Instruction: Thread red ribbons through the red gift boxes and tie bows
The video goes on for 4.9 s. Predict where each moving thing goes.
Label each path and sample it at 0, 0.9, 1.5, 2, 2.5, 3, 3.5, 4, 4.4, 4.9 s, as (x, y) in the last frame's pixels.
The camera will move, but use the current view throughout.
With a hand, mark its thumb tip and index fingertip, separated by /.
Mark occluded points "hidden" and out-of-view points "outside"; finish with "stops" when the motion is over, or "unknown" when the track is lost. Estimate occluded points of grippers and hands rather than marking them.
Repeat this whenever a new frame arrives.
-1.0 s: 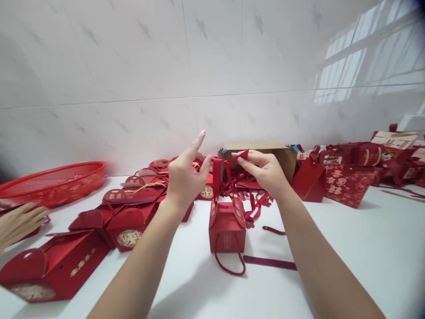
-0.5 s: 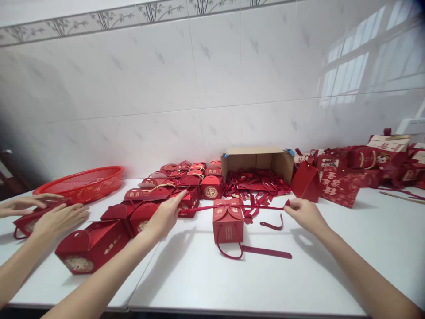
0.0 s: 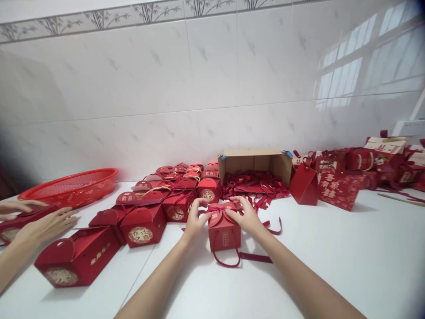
small red gift box with cord handle: (224, 229) (226, 229) (228, 231) (230, 233) (232, 236) (231, 235) (230, 240) stops
red satin ribbon: (221, 208) (223, 212) (225, 214) (233, 207) (233, 205) (226, 211) (234, 203) (231, 209) stops
left hand: (210, 211)/(209, 204) (214, 215)/(199, 220) (216, 219)/(201, 224) (230, 209)/(225, 192) (229, 203)/(225, 190) (218, 214)/(210, 226) (240, 194)/(239, 193) (228, 207)/(226, 209) (232, 215)/(227, 207) (228, 213)/(226, 210)
right hand: (228, 209)/(231, 200) (234, 209)/(241, 217) (239, 206)/(242, 214) (239, 209)/(234, 200) (232, 208)/(229, 203) (233, 209)/(229, 210) (229, 218)/(226, 220) (233, 211)/(229, 218) (235, 211)/(236, 205) (231, 215)/(229, 216)

